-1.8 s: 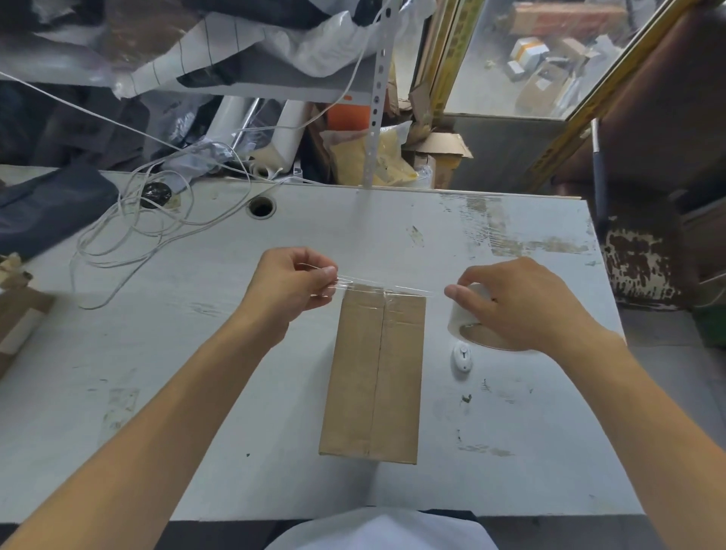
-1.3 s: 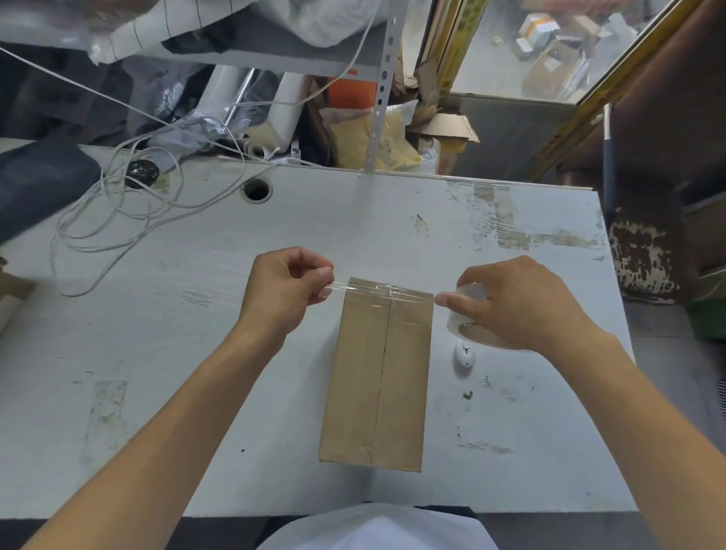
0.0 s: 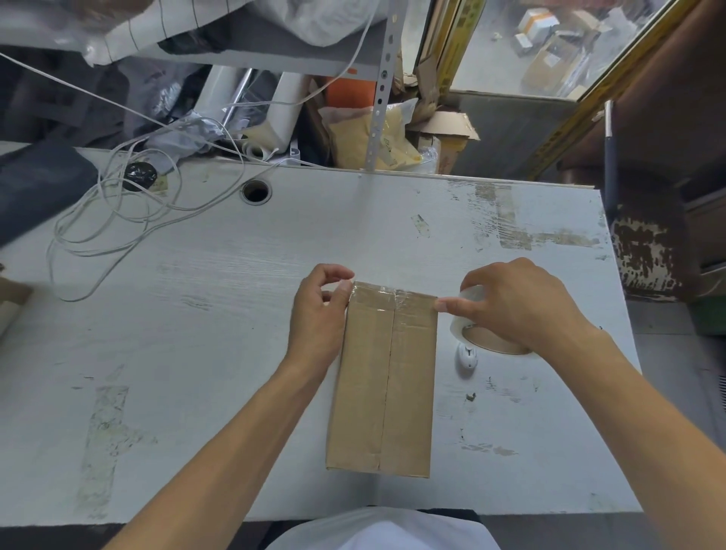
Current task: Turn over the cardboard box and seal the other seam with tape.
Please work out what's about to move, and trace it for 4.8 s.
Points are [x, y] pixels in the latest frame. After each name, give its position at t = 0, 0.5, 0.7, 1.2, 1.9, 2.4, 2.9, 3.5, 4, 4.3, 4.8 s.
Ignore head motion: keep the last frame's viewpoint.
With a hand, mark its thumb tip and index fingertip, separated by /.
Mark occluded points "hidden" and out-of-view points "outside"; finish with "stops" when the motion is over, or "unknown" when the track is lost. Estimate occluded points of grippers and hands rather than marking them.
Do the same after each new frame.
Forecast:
roll of clear packing tape: [488, 324] [482, 324] [481, 323] [451, 320] [450, 320] [462, 326] [463, 326] [454, 323] [442, 324] stops
small white oval box cutter: [467, 357] [467, 357] [467, 357] [467, 357] [467, 357] [467, 357] [495, 349] [493, 324] [458, 316] [450, 314] [450, 349]
left hand: [348, 280]/[349, 272] [341, 280]/[329, 270] [390, 317]/[361, 280] [384, 318]/[377, 300] [381, 317]/[381, 305] stops
right hand: [433, 294]/[462, 292] [429, 294]/[457, 292] [431, 296]/[460, 295] [438, 337]/[441, 295] [470, 349]/[471, 313] [472, 373]/[477, 313] [493, 360]/[490, 337] [490, 327]/[498, 317] [463, 312]/[465, 312] [456, 311]/[454, 309] [455, 350]/[453, 351]

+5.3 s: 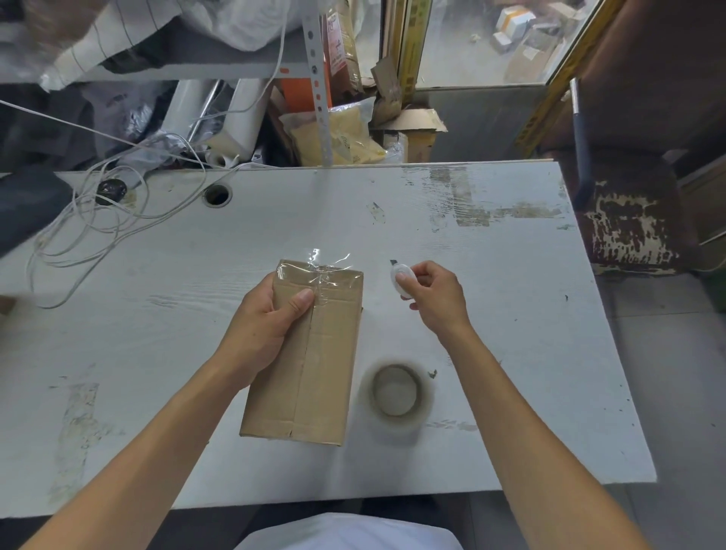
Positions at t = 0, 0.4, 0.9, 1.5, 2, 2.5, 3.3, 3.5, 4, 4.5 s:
left hand: [309, 288]/[313, 277] [309, 287]/[312, 277] [314, 290]/[304, 276] [313, 289]/[303, 263] [316, 290]/[289, 260] [304, 296]/[298, 282] [312, 289]/[301, 302] [308, 291]/[300, 301] [309, 286]/[298, 279] [308, 298]/[306, 290]
right hand: [397, 275]/[405, 281] [399, 278]/[421, 252] [331, 284]/[365, 260] [343, 270]/[349, 269] [349, 268]/[347, 268] [350, 290]/[348, 289] [346, 295]/[353, 305] [343, 291]/[351, 302] [344, 295]/[345, 285] [342, 296]/[341, 299]

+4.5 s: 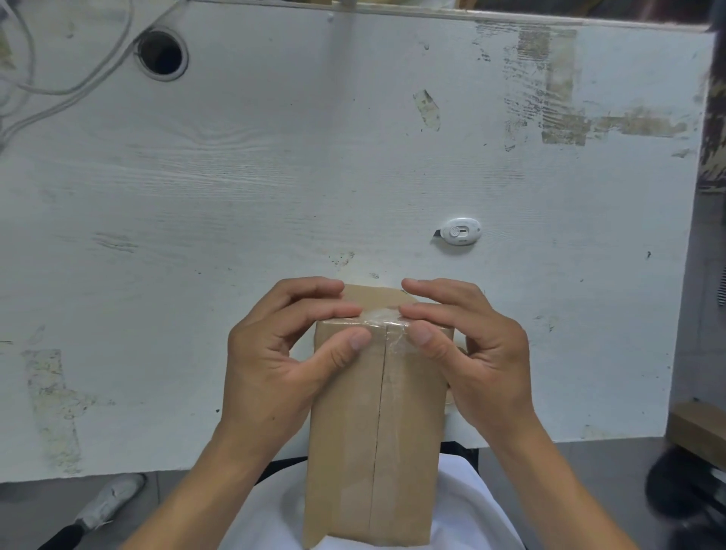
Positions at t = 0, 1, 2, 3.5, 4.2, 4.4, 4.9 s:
brown cardboard box: [375, 420] [379, 437] [358, 402] [408, 481] stops
roll of clear packing tape: [450, 399] [450, 399] [450, 399] [486, 406] outside outside hidden
left hand: [365, 328]/[357, 302] [383, 375]/[354, 270] [326, 299]/[308, 228] [371, 477]/[328, 415] outside outside outside
right hand: [413, 314]/[404, 307] [408, 336]/[400, 264] [382, 403]/[401, 292] [500, 369]/[501, 344] [642, 523]/[625, 508] outside outside

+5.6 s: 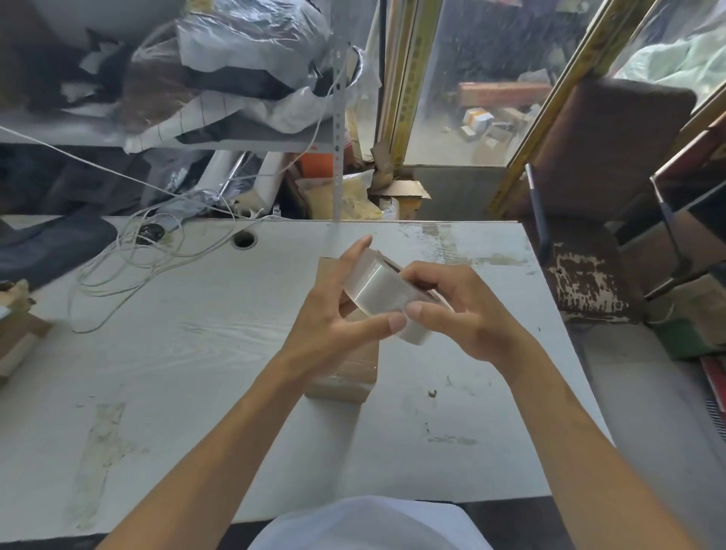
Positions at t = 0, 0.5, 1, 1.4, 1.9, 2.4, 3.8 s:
roll of clear packing tape: [391, 296] [397, 283] [400, 280] [403, 279] [391, 280] [398, 274] [387, 278]
left hand: [406, 316]/[371, 234] [409, 307]/[368, 232] [420, 304]/[368, 231] [389, 279]/[371, 229] [398, 300]/[359, 233] [378, 277]/[363, 229] [351, 266]/[349, 253]
right hand: [405, 301]/[389, 298] [407, 266]/[396, 282] [408, 265]/[403, 277] [396, 279]/[394, 279] [408, 284]/[393, 283] [389, 272]/[387, 274] [374, 294]/[377, 289]

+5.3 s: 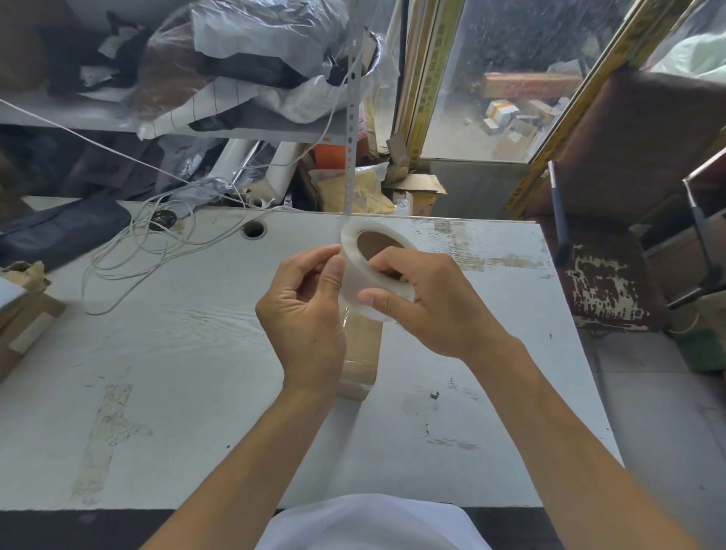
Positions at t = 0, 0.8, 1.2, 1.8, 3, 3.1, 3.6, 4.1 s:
roll of clear packing tape: [379, 269] [385, 271] [385, 271] [389, 270] [385, 267] [390, 268] [394, 272] [388, 265]
left hand: [336, 258]/[335, 249] [339, 249]/[347, 252] [351, 266]/[345, 238] [353, 262]/[351, 247] [357, 251]/[356, 232] [363, 259]/[359, 238] [365, 268]/[364, 254] [354, 259]/[349, 248]
right hand: [360, 289]/[369, 280] [364, 285]/[374, 281] [367, 282]/[375, 279] [371, 285]/[383, 280] [371, 270]/[384, 271] [378, 270]/[388, 271] [379, 278]/[388, 275] [382, 270]/[384, 266]

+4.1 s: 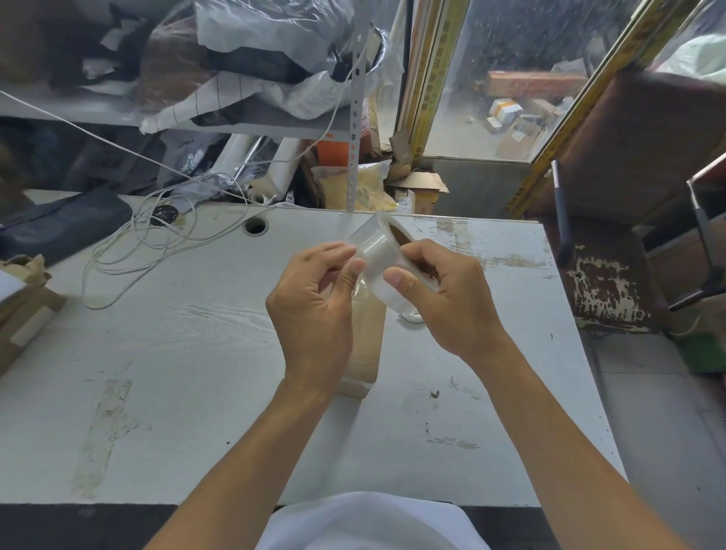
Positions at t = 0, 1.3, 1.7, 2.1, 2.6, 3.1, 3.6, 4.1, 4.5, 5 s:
roll of clear packing tape: [391, 263] [396, 262] [399, 255] [398, 264] [402, 265] [400, 267] [401, 271] [405, 270] [405, 271] [400, 278]
left hand: [357, 257]/[352, 246] [357, 261]/[357, 254] [357, 256]/[359, 250] [369, 258]/[362, 238] [358, 259]/[359, 251] [349, 266]/[358, 270] [365, 260]/[370, 261] [362, 259]/[366, 258] [361, 259]/[363, 263] [358, 259]/[368, 270]
right hand: [386, 268]/[387, 264] [392, 276]/[395, 265] [390, 275]/[395, 265] [392, 271]/[396, 268] [389, 280]/[399, 272] [391, 285]/[399, 277] [395, 274]/[401, 273] [394, 280]/[402, 277] stops

